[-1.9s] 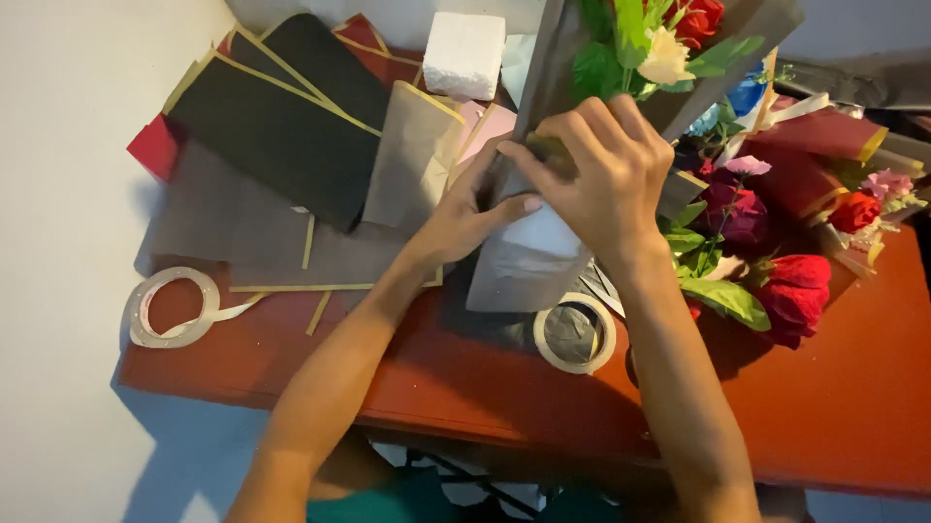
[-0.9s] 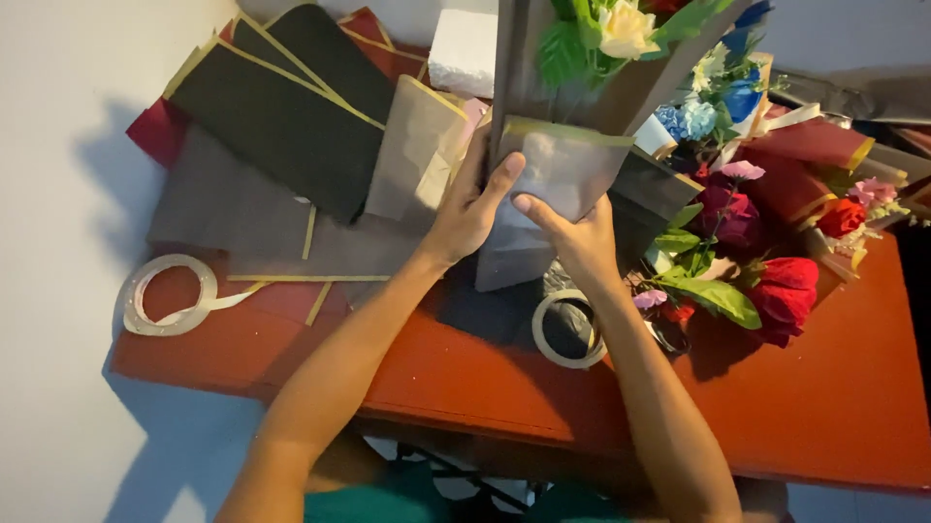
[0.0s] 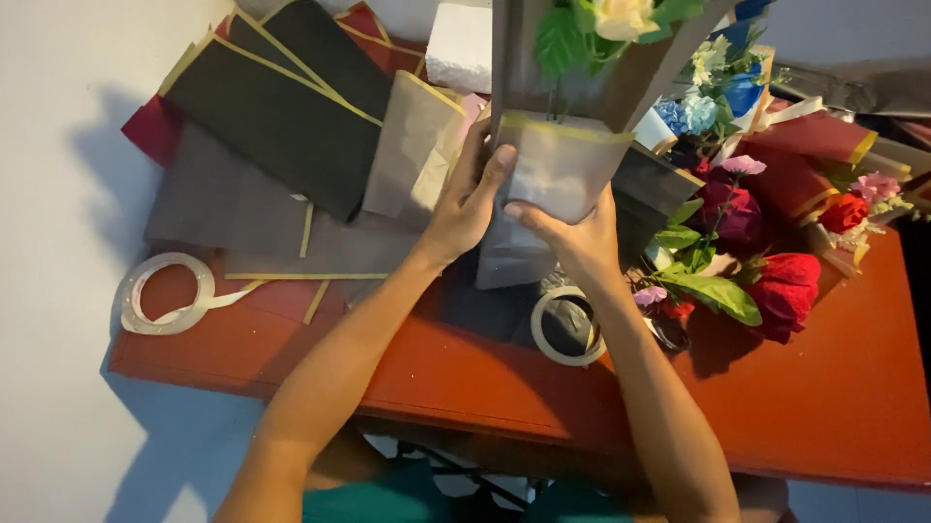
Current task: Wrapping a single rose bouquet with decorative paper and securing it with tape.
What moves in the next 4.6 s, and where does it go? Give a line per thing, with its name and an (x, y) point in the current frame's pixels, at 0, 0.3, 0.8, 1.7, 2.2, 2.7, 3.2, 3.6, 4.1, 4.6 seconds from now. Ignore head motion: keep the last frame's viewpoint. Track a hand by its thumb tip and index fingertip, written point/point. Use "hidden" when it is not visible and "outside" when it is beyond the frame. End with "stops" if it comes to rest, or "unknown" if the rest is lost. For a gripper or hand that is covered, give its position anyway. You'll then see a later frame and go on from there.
rose bouquet with white foam base and brown wrap: (579, 73) (579, 73) (577, 75) (569, 74) (562, 74) (560, 79) (562, 78) (561, 79) (556, 73) (546, 70)
translucent gray paper with gold edge: (550, 192) (550, 192) (549, 194) (543, 193) (534, 192) (533, 197) (531, 197) (534, 198) stops
left hand: (504, 150)/(519, 121) (503, 151)/(524, 128) (524, 156)/(525, 145) (502, 148)/(511, 113) (492, 122)/(487, 100) (487, 136)/(492, 103) (481, 145)/(501, 104) (483, 147)/(498, 109) (480, 151)/(497, 115) (475, 156)/(492, 128)
right hand: (499, 211)/(559, 147) (503, 210)/(557, 149) (497, 210)/(550, 150) (531, 187)/(554, 153) (557, 178)/(563, 140) (563, 184)/(561, 148) (564, 188)/(571, 147) (570, 183)/(569, 143) (563, 178)/(607, 141) (596, 185)/(602, 162)

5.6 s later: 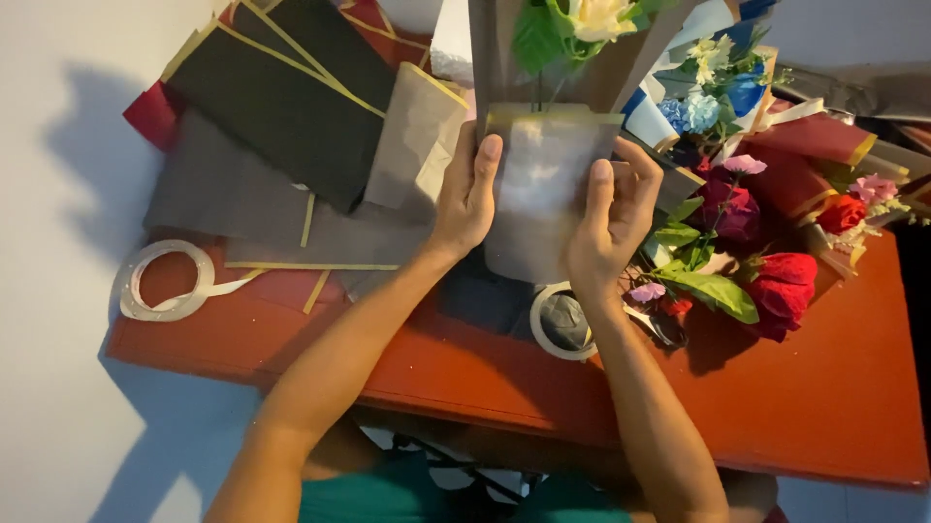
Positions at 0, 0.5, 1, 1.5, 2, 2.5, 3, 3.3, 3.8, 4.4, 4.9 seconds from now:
rose bouquet with white foam base and brown wrap: (560, 70) (600, 82) (600, 71) (620, 87) (618, 107) (611, 76) (609, 73) (605, 71) (601, 89) (525, 28) (434, 28)
translucent gray paper with gold edge: (543, 192) (552, 213) (551, 218) (552, 222) (548, 233) (551, 219) (548, 220) (549, 218) (541, 224) (556, 182) (635, 278)
left hand: (485, 144)/(506, 133) (496, 164)/(513, 155) (500, 164)/(510, 126) (497, 198)/(502, 161) (499, 204)/(502, 142) (508, 173)/(519, 136) (508, 168)/(515, 127) (504, 168)/(511, 119) (496, 186)/(494, 124) (487, 118)/(497, 131) (405, 84)/(424, 91)
right hand: (608, 164)/(618, 142) (638, 183)/(595, 223) (628, 175)/(591, 235) (618, 196)/(603, 167) (604, 211)/(577, 216) (618, 190)/(614, 152) (592, 181)/(607, 139) (589, 192)/(600, 154) (587, 197)/(581, 183) (614, 157)/(577, 186) (645, 218)/(647, 217)

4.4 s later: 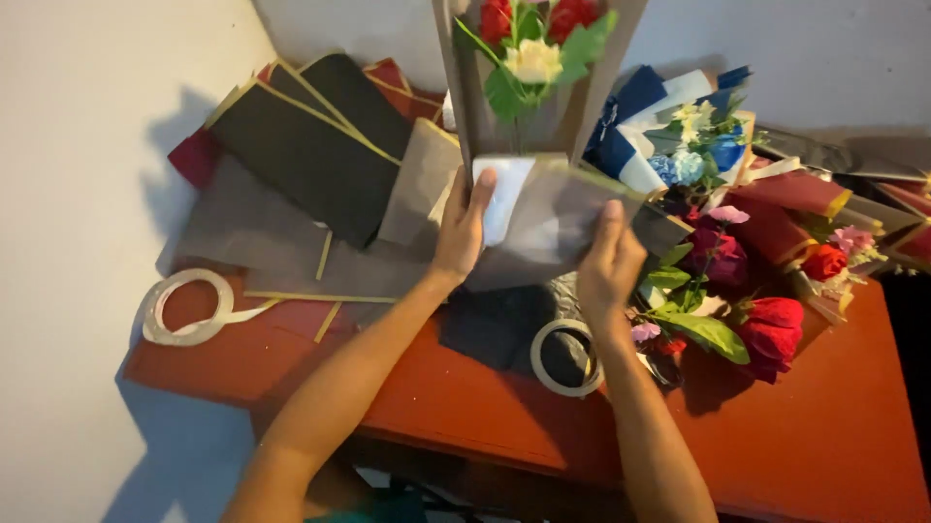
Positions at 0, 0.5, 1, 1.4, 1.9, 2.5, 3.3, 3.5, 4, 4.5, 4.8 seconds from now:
rose bouquet with white foam base and brown wrap: (527, 94) (435, 97) (451, 106) (419, 110) (440, 104) (464, 71) (469, 136) (511, 114) (521, 105) stops
translucent gray paper with gold edge: (553, 225) (624, 315) (683, 390) stops
black wrapping sheet with gold border: (655, 232) (655, 232) (655, 232) (609, 181) (669, 92) (518, 155) (561, 165) (560, 193) (561, 183) (548, 202) (501, 135)
left hand: (492, 168)/(501, 179) (421, 138)/(437, 143) (436, 150)/(444, 147) (421, 146)/(438, 155) (444, 146)/(439, 146) (449, 145)/(436, 145) (465, 161)/(454, 176) (471, 163)/(450, 177) (490, 185)/(491, 177) (472, 184)/(472, 188) (412, 131)/(418, 121)
right hand: (606, 204)/(574, 229) (639, 260)/(641, 259) (615, 226)/(675, 196) (687, 162)/(688, 182) (667, 192)/(697, 169) (607, 202)/(619, 190) (641, 191)/(644, 179) (659, 194)/(638, 179) (638, 196)/(634, 186) (635, 194)/(633, 183) (663, 179)/(634, 169)

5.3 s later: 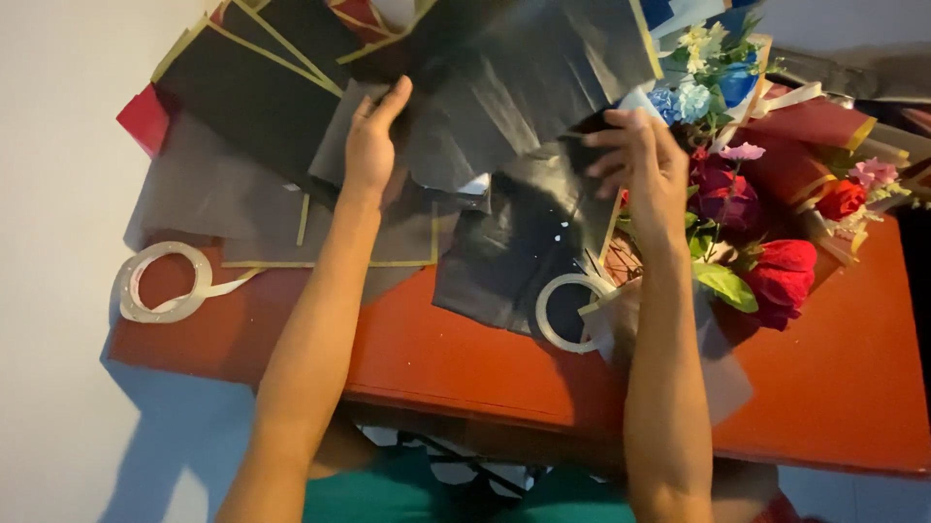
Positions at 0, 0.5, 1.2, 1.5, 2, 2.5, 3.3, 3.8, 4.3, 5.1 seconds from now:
black wrapping sheet with gold border: (509, 80) (614, 116) (527, 116) (512, 101) (475, 99) (464, 101) (460, 102) (465, 88) (454, 75) (428, 63)
left hand: (401, 85)/(406, 80) (509, 224)/(529, 161) (495, 118)/(483, 123) (478, 111)/(475, 107) (418, 84)/(424, 103) (366, 72)/(345, 67) (349, 79)/(379, 85) (458, 102)/(460, 122) (434, 89)/(426, 84) (422, 82)/(427, 88)
right hand: (637, 118)/(604, 116) (619, 149)/(614, 141) (500, 176)/(519, 161) (495, 195)/(504, 180) (491, 201)/(501, 177) (514, 187)/(566, 208) (504, 187)/(494, 213) (499, 181)/(493, 207) (492, 165)/(490, 183) (458, 158)/(446, 203)

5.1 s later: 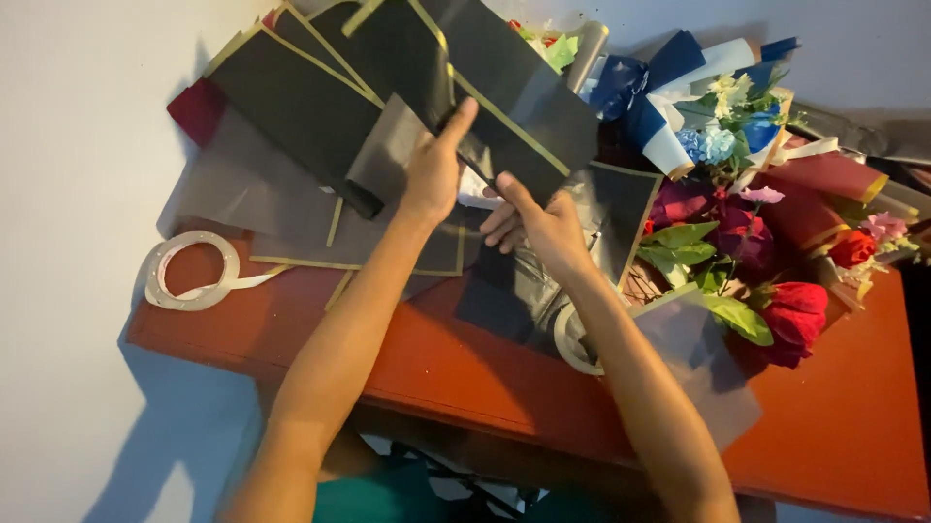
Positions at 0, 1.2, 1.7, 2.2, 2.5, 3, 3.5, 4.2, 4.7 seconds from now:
rose bouquet with white foam base and brown wrap: (556, 51) (699, 83) (633, 99) (642, 103) (645, 101) (670, 83) (674, 84) (676, 86) (665, 87)
black wrapping sheet with gold border: (480, 87) (470, 84) (485, 88) (535, 97) (531, 93) (552, 94) (573, 88) (565, 92) (536, 82)
left hand: (473, 104)/(471, 109) (450, 108)/(468, 127) (504, 135)/(519, 98) (517, 181)/(526, 107) (525, 178)/(524, 113) (556, 184)/(544, 144) (543, 205)/(546, 132) (534, 186)/(550, 125) (545, 186)/(553, 130)
right hand: (501, 178)/(482, 219) (577, 194)/(609, 157) (544, 213)/(582, 161) (546, 207)/(587, 157) (547, 202)/(590, 153) (566, 194)/(619, 145) (566, 200)/(608, 154) (573, 183)/(611, 157) (578, 215)/(606, 178)

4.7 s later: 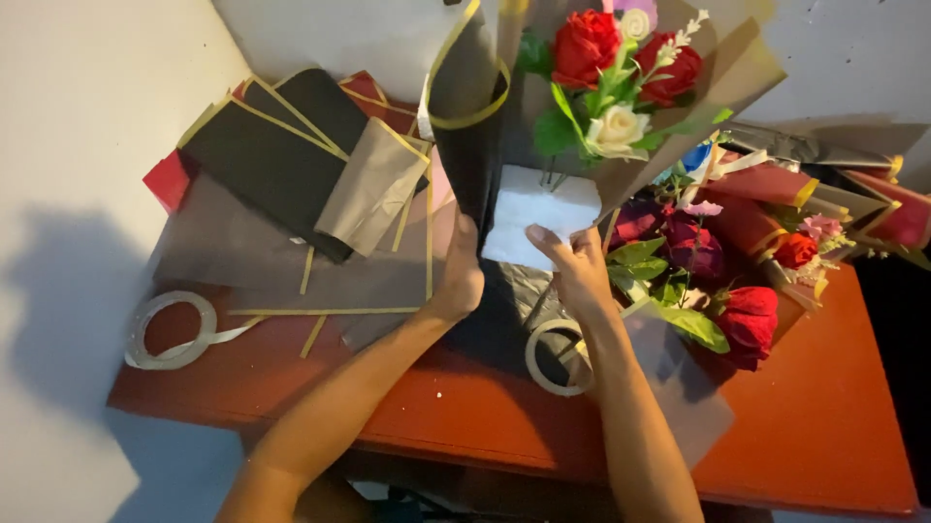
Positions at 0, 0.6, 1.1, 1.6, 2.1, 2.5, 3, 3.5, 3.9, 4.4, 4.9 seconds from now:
rose bouquet with white foam base and brown wrap: (604, 119) (615, 114) (607, 115) (595, 119) (570, 137) (571, 133) (579, 123) (565, 131) (583, 133) (635, 125) (622, 123)
black wrapping sheet with gold border: (468, 131) (526, 149) (525, 150) (509, 156) (468, 147) (451, 133) (456, 132) (440, 131) (443, 137) (474, 163) (440, 157)
left hand: (486, 222)/(493, 170) (498, 219)/(491, 171) (494, 224)/(485, 170) (500, 230)/(502, 201) (479, 214)/(497, 203) (453, 216)/(471, 183) (479, 216)/(467, 168) (460, 211)/(457, 169) (465, 211)/(465, 172) (457, 208)/(458, 200) (463, 209)/(443, 181)
right hand: (542, 241)/(565, 205) (524, 222)/(560, 176) (527, 224)/(561, 180) (522, 234)/(556, 186) (506, 241)/(541, 191) (507, 243)/(532, 201) (512, 236)/(536, 197) (502, 238)/(525, 209) (510, 238)/(529, 206) (546, 215)/(570, 182) (538, 222)/(575, 251)

